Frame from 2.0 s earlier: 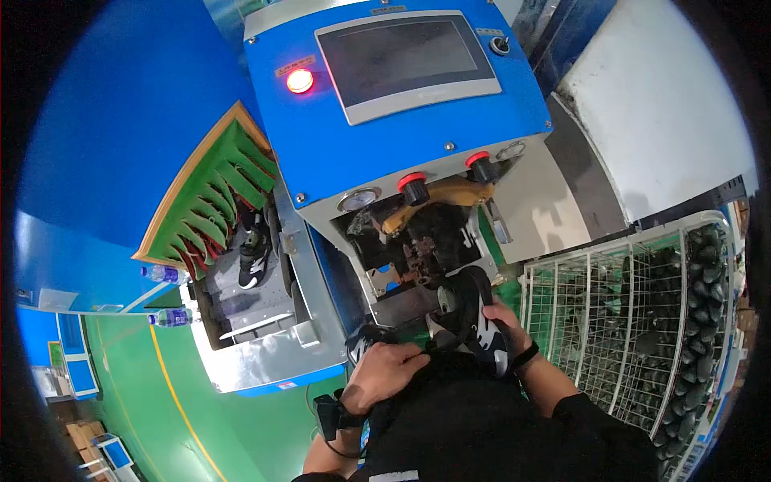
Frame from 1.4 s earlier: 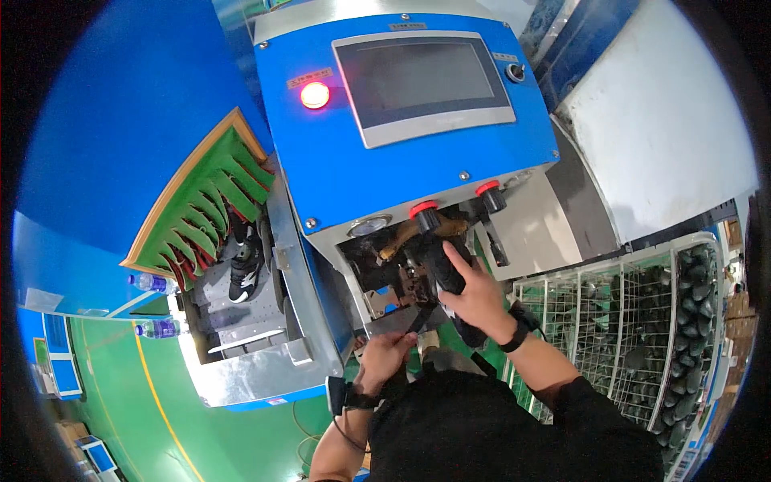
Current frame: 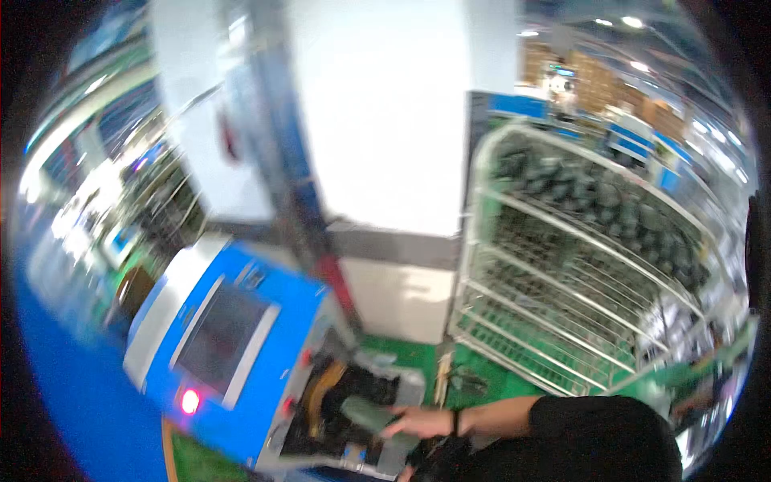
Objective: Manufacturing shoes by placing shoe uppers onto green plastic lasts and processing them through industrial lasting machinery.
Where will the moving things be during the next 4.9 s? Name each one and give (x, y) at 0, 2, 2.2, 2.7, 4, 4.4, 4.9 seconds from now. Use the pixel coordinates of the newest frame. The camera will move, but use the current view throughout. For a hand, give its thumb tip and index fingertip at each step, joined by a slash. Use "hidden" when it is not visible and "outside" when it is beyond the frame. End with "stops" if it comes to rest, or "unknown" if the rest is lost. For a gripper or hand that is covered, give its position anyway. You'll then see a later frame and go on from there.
black and white sneaker: outside outside outside outside outside (360, 474) (404, 401)
right hand: (396, 430)/(394, 413) (389, 481)/(381, 477) outside/(379, 481) (280, 401)/(256, 391) (317, 479)/(284, 455) (389, 477)/(335, 451) (412, 398)/(382, 375)

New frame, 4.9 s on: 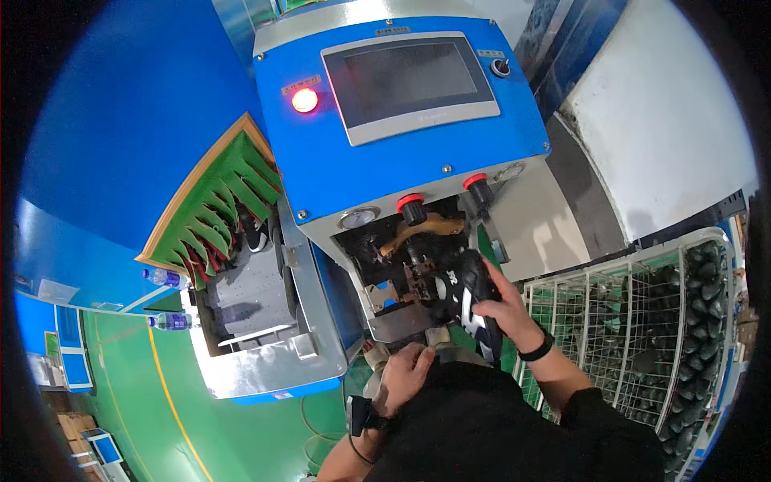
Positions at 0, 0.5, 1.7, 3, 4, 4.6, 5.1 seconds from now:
black and white sneaker: (477, 304) (431, 270) hidden (294, 391) (242, 334) hidden hidden
black and white sneaker: (253, 231) (253, 231) (253, 231) (253, 231) (245, 269) (394, 344) (477, 339)
green plastic shoe last: hidden hidden hidden hidden (242, 284) (351, 354) (435, 327)
left hand: (428, 348)/(424, 352) (403, 352)/(401, 352) (396, 339)/(409, 349) (271, 363)/(265, 362) (238, 304)/(245, 317) (384, 380)/(364, 348) (444, 380)/(434, 383)
right hand: (480, 305)/(479, 258) (431, 283)/(433, 234) (436, 313)/(441, 292) (421, 236)/(414, 195) (343, 243)/(344, 199) (382, 353)/(367, 301) (480, 325)/(463, 302)

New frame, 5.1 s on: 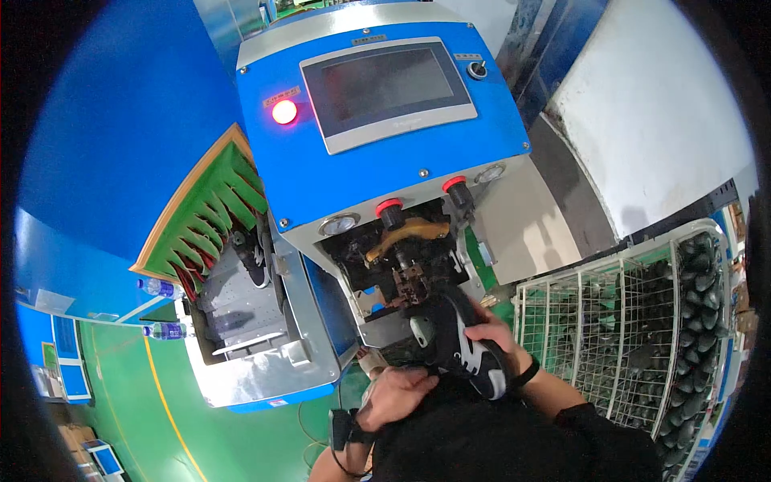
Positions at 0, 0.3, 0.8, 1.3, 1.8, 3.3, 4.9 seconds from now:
black and white sneaker: hidden hidden hidden (365, 373) hidden hidden (318, 439)
black and white sneaker: (465, 341) (455, 297) (437, 282) (444, 344) (462, 325) (430, 393) outside
green plastic shoe last: (422, 330) (421, 330) (421, 330) (421, 330) (434, 310) (425, 297) hidden
left hand: (432, 383)/(423, 386) (413, 351)/(407, 358) (407, 319)/(412, 326) (404, 385)/(401, 385) (406, 373)/(404, 370) (406, 345)/(418, 350) (357, 441)/(347, 440)
right hand: (466, 327)/(449, 305) (454, 298)/(458, 249) (430, 275)/(425, 231) (459, 334)/(448, 316) (464, 325)/(468, 278) (431, 363)/(453, 319) (507, 275)/(505, 272)

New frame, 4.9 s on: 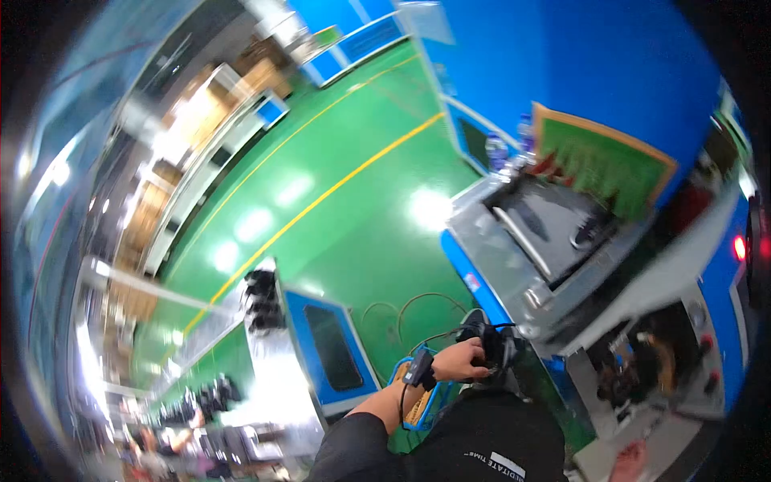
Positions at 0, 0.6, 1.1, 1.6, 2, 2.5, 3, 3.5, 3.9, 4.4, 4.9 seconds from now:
black and white sneaker: (475, 334) (241, 378) hidden hidden hidden hidden hidden hidden hidden hidden hidden
black and white sneaker: (496, 348) (251, 373) hidden hidden hidden hidden hidden hidden hidden hidden hidden
black and white sneaker: (590, 231) (590, 231) (590, 231) (587, 214) (578, 266) (619, 399) (635, 422) (651, 378) (646, 380) (590, 415) hidden
green plastic shoe last: hidden hidden hidden hidden hidden hidden hidden hidden hidden (621, 383) (622, 470)
left hand: (487, 372)/(478, 361) (244, 387)/(234, 391) (436, 279)/(435, 274) (583, 234)/(576, 217) (559, 280)/(563, 271) (587, 398)/(576, 397) (593, 384)/(574, 398) (576, 377)/(563, 383) (589, 371)/(574, 376) (588, 400)/(575, 416) (582, 365)/(576, 369)
right hand: (638, 446)/(637, 445) (599, 363)/(599, 355) (690, 249)/(705, 229) (685, 272)/(695, 265) (621, 317)/(656, 300) (599, 419)/(642, 386) (629, 426)/(656, 412) (636, 378)/(663, 358) (632, 380)/(667, 367) (567, 425)/(603, 409) outside

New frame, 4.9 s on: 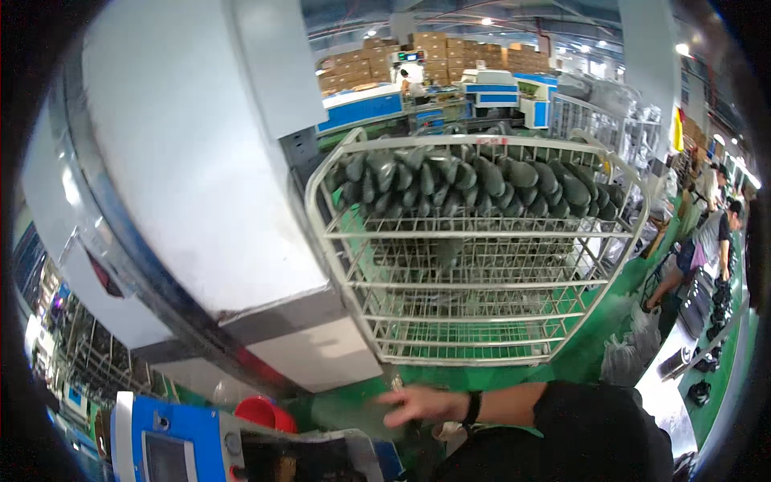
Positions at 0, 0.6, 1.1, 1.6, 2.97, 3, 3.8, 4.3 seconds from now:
black and white sneaker: hidden hidden hidden hidden outside outside (360, 463) outside
green plastic shoe last: (352, 413) (472, 168) hidden hidden hidden hidden hidden hidden
left hand: outside (392, 475)/(388, 476) outside unknown
right hand: (388, 421)/(369, 401) (484, 167)/(476, 178) outside outside outside outside (351, 463)/(323, 456) outside

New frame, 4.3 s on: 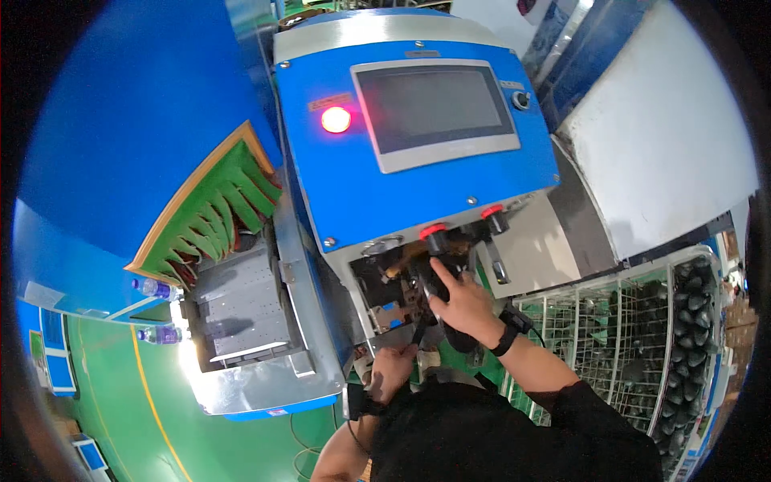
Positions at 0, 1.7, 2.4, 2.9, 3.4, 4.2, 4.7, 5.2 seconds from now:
black and white sneaker: (448, 301) hidden hidden (343, 479) outside hidden hidden hidden
black and white sneaker: hidden hidden hidden hidden hidden (252, 270) (285, 322) (414, 353)
left hand: (413, 346)/(410, 350) (443, 360)/(445, 367) (466, 395)/(460, 386) outside outside (278, 255)/(266, 274) (296, 366)/(297, 340) (403, 376)/(385, 361)
right hand: (436, 300)/(438, 259) (631, 426)/(637, 408) (672, 435)/(671, 433) (501, 336)/(497, 343) (439, 375)/(425, 362) (365, 255)/(395, 199) (368, 323)/(379, 279) (419, 378)/(415, 305)

